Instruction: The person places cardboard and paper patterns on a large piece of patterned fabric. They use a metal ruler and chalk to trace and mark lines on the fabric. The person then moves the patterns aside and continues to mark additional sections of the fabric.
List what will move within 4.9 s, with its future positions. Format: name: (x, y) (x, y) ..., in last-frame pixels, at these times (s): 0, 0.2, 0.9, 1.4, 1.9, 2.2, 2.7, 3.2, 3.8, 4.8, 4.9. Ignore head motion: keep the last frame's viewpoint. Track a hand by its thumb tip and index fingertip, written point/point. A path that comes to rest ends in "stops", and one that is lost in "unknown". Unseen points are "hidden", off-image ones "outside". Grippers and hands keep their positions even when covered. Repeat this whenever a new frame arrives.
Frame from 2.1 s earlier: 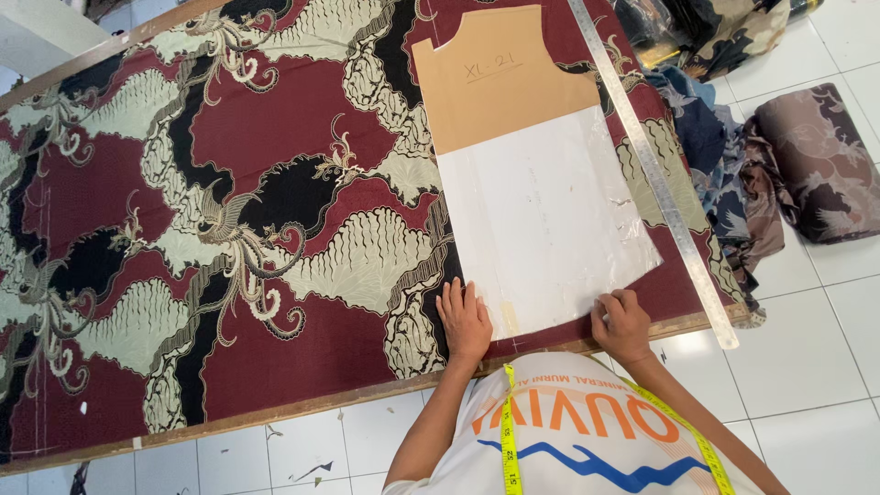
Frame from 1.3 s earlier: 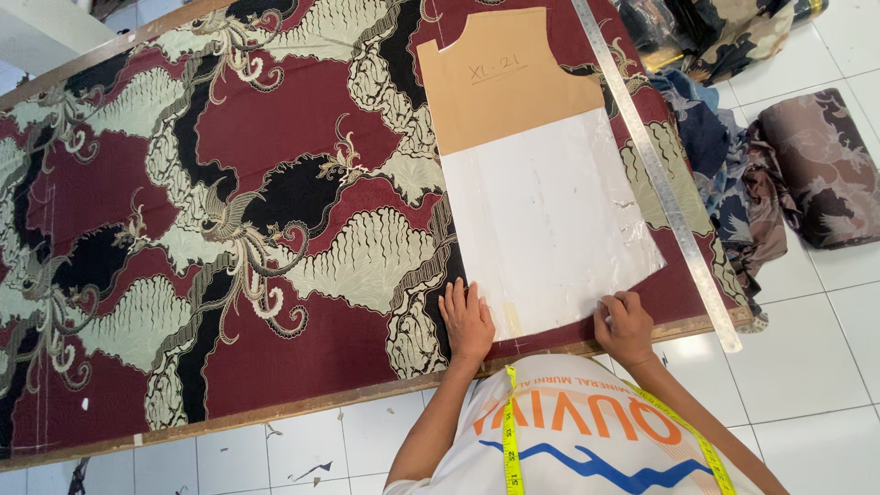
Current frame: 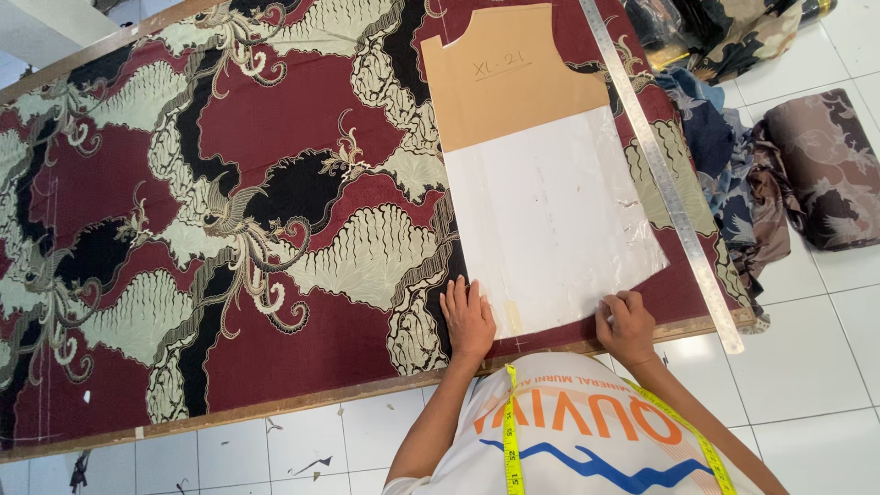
white tailor's chalk: hidden hidden hidden hidden hidden (609, 319) (633, 316) (665, 299) (670, 288) hidden hidden
right hand: (600, 306)/(605, 301) (600, 306)/(604, 301) (600, 305)/(603, 300) (599, 305)/(603, 300) (603, 307)/(607, 301) (604, 309)/(608, 302) (626, 303)/(630, 299) (655, 283)/(659, 280) (655, 278)/(663, 270) (646, 273)/(665, 265) (645, 273)/(666, 265)

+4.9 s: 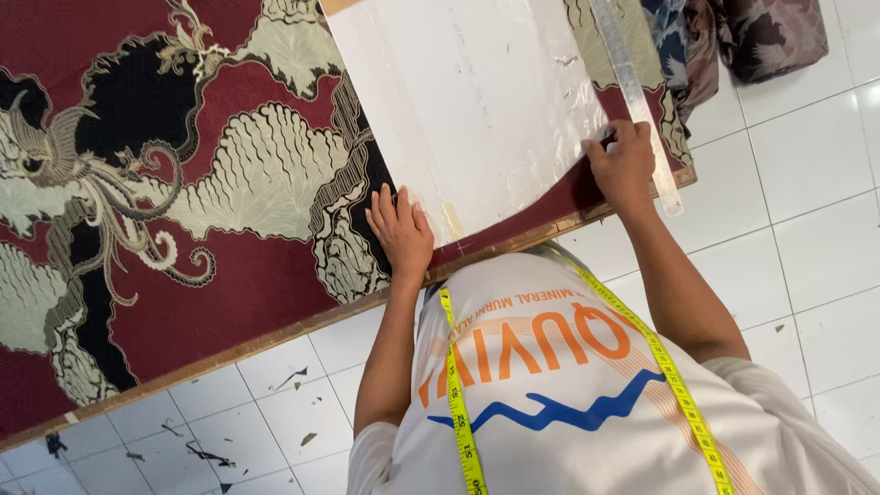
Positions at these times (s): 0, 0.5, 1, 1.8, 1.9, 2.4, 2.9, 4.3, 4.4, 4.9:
white paper shirt pattern: (465, 102) (484, 137) (484, 143) (491, 152) (490, 152) (489, 155) (485, 159) (488, 164) (488, 162) (485, 153)
left hand: (416, 209)/(403, 191) (418, 221)/(404, 194) (421, 224)/(408, 198) (423, 230)/(410, 205) (423, 230)/(410, 205) (424, 234)/(410, 208) (425, 234)/(411, 208) (434, 244)/(421, 209) (435, 244)/(421, 208) (460, 236)/(460, 208)
right hand: (586, 146)/(608, 132) (589, 146)/(612, 128) (617, 127)/(621, 127) (624, 132)/(625, 135) (625, 133)/(626, 136) (623, 134)/(624, 137) (560, 171)/(562, 167) (488, 252)/(464, 239) (506, 241)/(486, 228) (524, 236)/(497, 223)

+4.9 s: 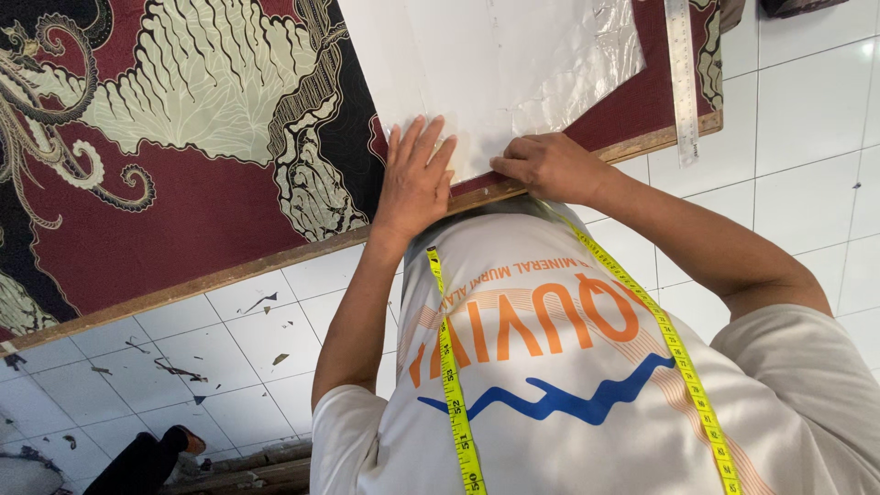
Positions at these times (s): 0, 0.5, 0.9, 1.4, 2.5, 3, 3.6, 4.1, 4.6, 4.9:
white paper shirt pattern: (488, 71) (482, 48) (480, 47) (474, 41) (490, 60) (488, 50) (481, 38) (475, 13) outside outside
white tailor's chalk: hidden (501, 162) hidden hidden hidden hidden hidden (672, 55) (695, 32) (687, 42)
left hand: (449, 174)/(453, 141) (473, 170)/(504, 135) (468, 169)/(510, 141) (464, 172)/(508, 142) (467, 171)/(509, 144) (522, 144)/(546, 116) (559, 115)/(595, 81) (552, 118)/(600, 84) (595, 95)/(603, 83) (597, 86)/(610, 57)
right hand: (523, 179)/(494, 162) (518, 179)/(501, 165) (586, 139)/(562, 125) (648, 90)/(624, 81) (581, 145)/(572, 137) (615, 119)/(592, 112) (616, 128)/(600, 115) (701, 58)/(687, 47) (698, 42)/(714, 39) (690, 46)/(705, 47)

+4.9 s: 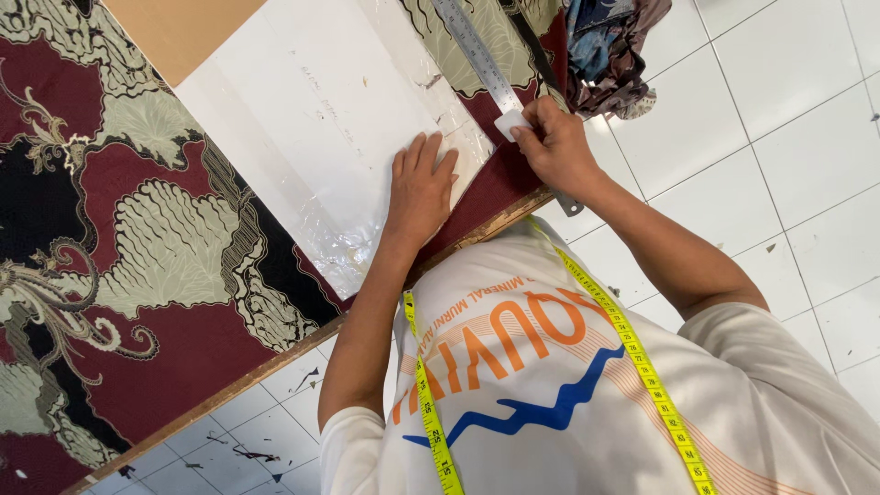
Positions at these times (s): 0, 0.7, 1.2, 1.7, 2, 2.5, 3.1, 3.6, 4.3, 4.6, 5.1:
brown cardboard pattern marked XL-21: (179, 30) (179, 30) (179, 30) (179, 30) (179, 30) (179, 30) (148, 4) (130, 43) (14, 108) (30, 93) (97, 118)
white paper shirt pattern: (333, 135) (334, 130) (330, 127) (328, 125) (331, 124) (346, 114) (355, 116) (327, 191) (253, 260) (256, 247) (165, 222)
white tailor's chalk: (512, 125) (459, 79) (486, 132) (514, 186) (518, 186) hidden hidden (384, 144) hidden hidden hidden
left hand: (453, 178)/(454, 154) (468, 167)/(468, 132) (470, 166)/(469, 135) (468, 167)/(468, 130) (450, 163)/(446, 131) (285, 205)/(255, 194) (278, 215)/(255, 199) (224, 286)/(211, 265) (179, 349)/(164, 335) (173, 337)/(158, 323) (138, 355)/(116, 342)
right hand: (515, 128)/(528, 125) (466, 92)/(459, 57) (456, 99)/(445, 68) (530, 199)/(510, 173) (524, 186)/(510, 171) (487, 155)/(491, 132) (471, 161)/(473, 157) (381, 141)/(390, 117) (235, 149)/(252, 129) (252, 126)/(262, 119) (270, 116)/(275, 114)

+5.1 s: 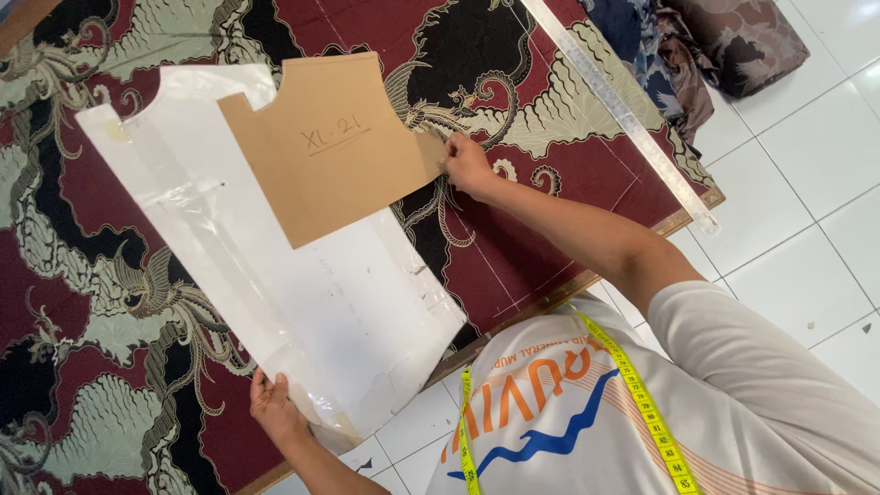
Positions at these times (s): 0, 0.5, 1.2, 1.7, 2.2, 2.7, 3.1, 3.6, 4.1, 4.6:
brown cardboard pattern marked XL-21: (334, 147) (396, 72) (391, 10) outside outside outside stops
white paper shirt pattern: (296, 268) (297, 260) (262, 241) stops
left hand: (282, 374)/(265, 360) (286, 360)/(255, 351) (365, 125)/(347, 109) (327, 73)/(308, 52) (321, 58)/(309, 41) (322, 51)/(310, 37) (322, 48)/(311, 35) stops
right hand: (442, 159)/(447, 157) (511, 58)/(517, 52) (512, 21)/(519, 14) (512, 14)/(518, 6) (503, 16)/(511, 5) stops

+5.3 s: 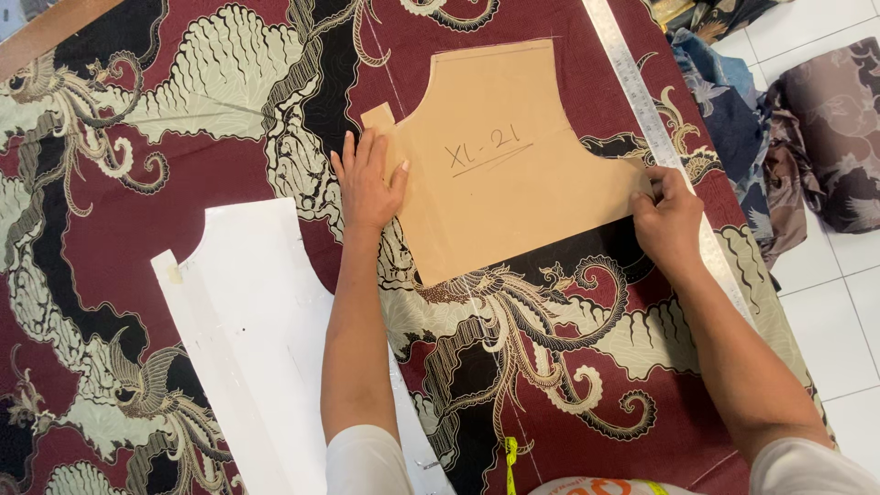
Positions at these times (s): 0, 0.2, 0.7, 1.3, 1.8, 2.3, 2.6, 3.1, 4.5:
right hand: (638, 193)/(647, 175) (638, 193)/(647, 175) (635, 193)/(646, 174) (631, 194)/(645, 173) (629, 193)/(644, 175) (629, 196)/(637, 180) (633, 195)/(637, 180) (632, 197)/(633, 160) (560, 125)/(557, 124)

